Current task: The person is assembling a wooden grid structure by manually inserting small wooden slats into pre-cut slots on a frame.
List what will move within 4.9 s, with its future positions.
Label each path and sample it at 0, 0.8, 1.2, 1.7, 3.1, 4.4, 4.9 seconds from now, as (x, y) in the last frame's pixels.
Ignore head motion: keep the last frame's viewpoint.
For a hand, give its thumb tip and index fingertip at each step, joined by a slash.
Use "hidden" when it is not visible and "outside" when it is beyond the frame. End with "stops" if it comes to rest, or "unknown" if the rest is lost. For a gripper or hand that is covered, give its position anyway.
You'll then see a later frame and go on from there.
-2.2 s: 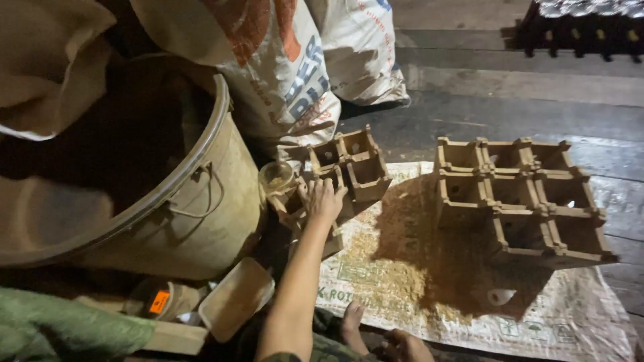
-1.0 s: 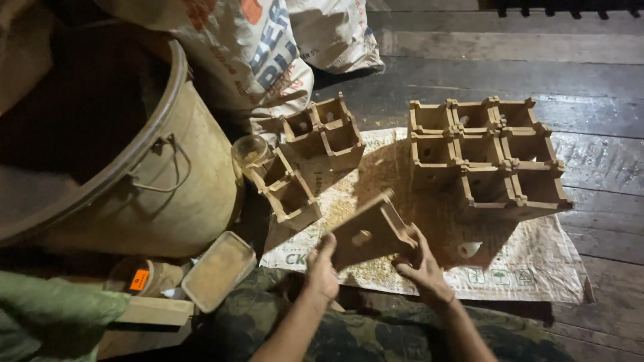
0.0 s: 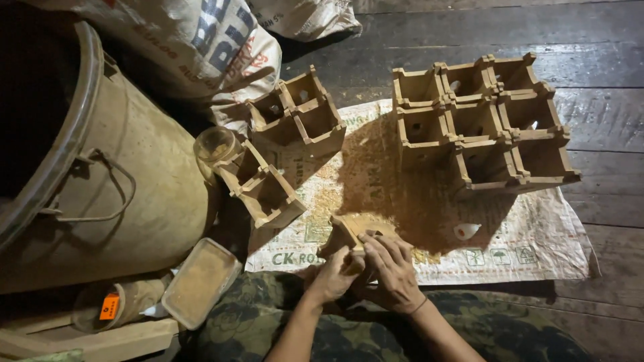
left hand: (366, 262)/(357, 263) (344, 229)/(342, 240) (350, 247)/(336, 240) (353, 250)/(345, 250) (357, 248)/(346, 250) (362, 254)/(347, 247) (369, 253)/(358, 247)
right hand: (351, 285)/(366, 243) (429, 246)/(426, 242) (402, 237)/(402, 234) (388, 245)/(393, 228) (393, 230)/(395, 218) (398, 231)/(400, 232) (363, 253)/(368, 232)

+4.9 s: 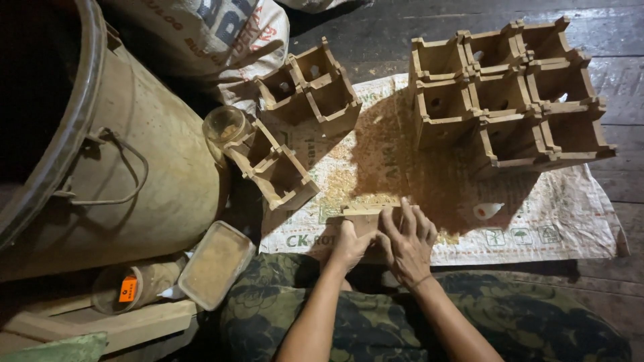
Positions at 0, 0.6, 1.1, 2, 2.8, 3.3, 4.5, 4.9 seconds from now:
left hand: (383, 233)/(371, 227) (378, 244)/(365, 232) (378, 245)/(364, 232) (383, 241)/(363, 226) (371, 245)/(363, 231) (376, 246)/(366, 232) (376, 248)/(370, 229) (382, 246)/(367, 224)
right hand: (378, 233)/(383, 212) (379, 236)/(384, 214) (381, 234)/(386, 211) (445, 230)/(442, 221) (381, 213)/(380, 213) (368, 236)/(365, 215) (369, 244)/(361, 217) (379, 233)/(376, 211)

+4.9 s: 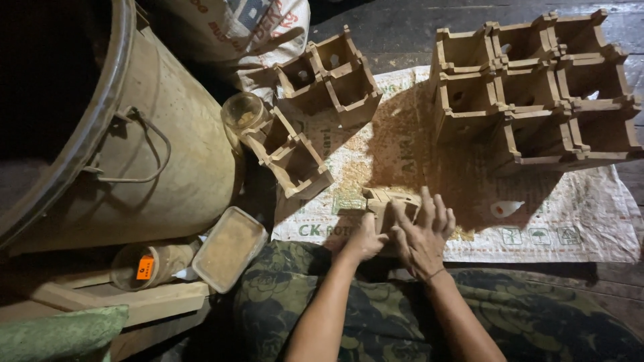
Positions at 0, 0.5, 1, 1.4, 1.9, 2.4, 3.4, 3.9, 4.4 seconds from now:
right hand: (393, 226)/(391, 204) (385, 239)/(381, 219) (394, 232)/(395, 212) (407, 232)/(411, 227) (409, 228)/(422, 206) (418, 229)/(438, 209) (397, 226)/(400, 208) (381, 235)/(380, 214) (380, 234)/(376, 212)

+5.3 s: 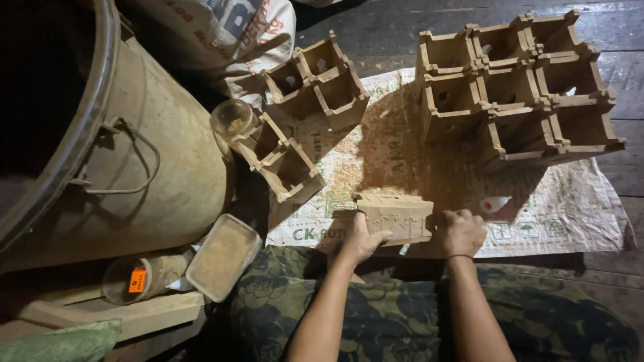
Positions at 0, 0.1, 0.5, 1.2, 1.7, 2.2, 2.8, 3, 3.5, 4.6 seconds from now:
right hand: (439, 219)/(438, 214) (433, 220)/(439, 219) (436, 212)/(438, 209) (424, 214)/(427, 199) (409, 217)/(417, 195) (427, 202)/(433, 189) (451, 202)/(453, 200) (449, 222)/(440, 222) (427, 208)/(427, 210) (383, 207)/(381, 198)

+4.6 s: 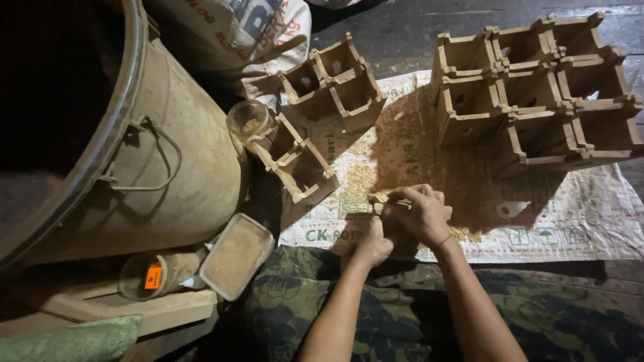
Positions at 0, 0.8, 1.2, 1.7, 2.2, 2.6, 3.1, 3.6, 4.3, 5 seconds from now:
small white glue bottle: (512, 209) (512, 209) (512, 209) (512, 209) (512, 209) (512, 209) (512, 209) (512, 209) (408, 235) (436, 227)
left hand: (390, 242)/(384, 219) (406, 238)/(387, 226) (410, 239)/(388, 226) (393, 241)/(384, 228) (389, 242)/(383, 231) (394, 237)/(386, 228) (399, 236)/(385, 224) (409, 237)/(386, 224) (396, 242)/(386, 233) (405, 243)/(390, 227)
right hand: (395, 208)/(394, 199) (470, 224)/(476, 224) (467, 218)/(474, 223) (394, 217)/(391, 208) (389, 233)/(384, 220) (390, 231)/(385, 220) (387, 232)/(381, 218) (499, 222)/(535, 220) (398, 236)/(397, 222) (434, 237)/(435, 209)

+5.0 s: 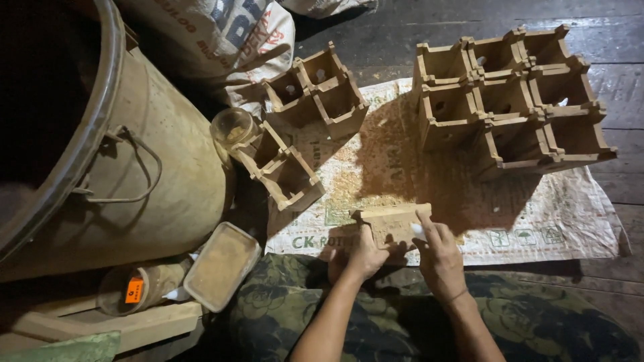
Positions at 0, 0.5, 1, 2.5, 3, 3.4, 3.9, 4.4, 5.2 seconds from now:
small white glue bottle: (420, 232) (392, 231) (381, 231) (376, 230) (374, 231) (375, 231) (379, 229) (387, 228) (402, 227)
left hand: (391, 248)/(377, 232) (392, 245)/(376, 234) (340, 248)/(355, 233) (314, 258)/(330, 243) (335, 250)/(353, 235) (339, 247)/(358, 233) (335, 244)/(352, 227) (361, 223)/(367, 226) (406, 247)/(379, 234)
right hand: (419, 241)/(419, 214) (392, 239)/(397, 224) (387, 235)/(387, 229) (385, 232)/(381, 227) (380, 234)/(378, 227) (383, 235)/(378, 227) (389, 236)/(385, 226) (395, 233)/(393, 227) (407, 227)/(407, 227)

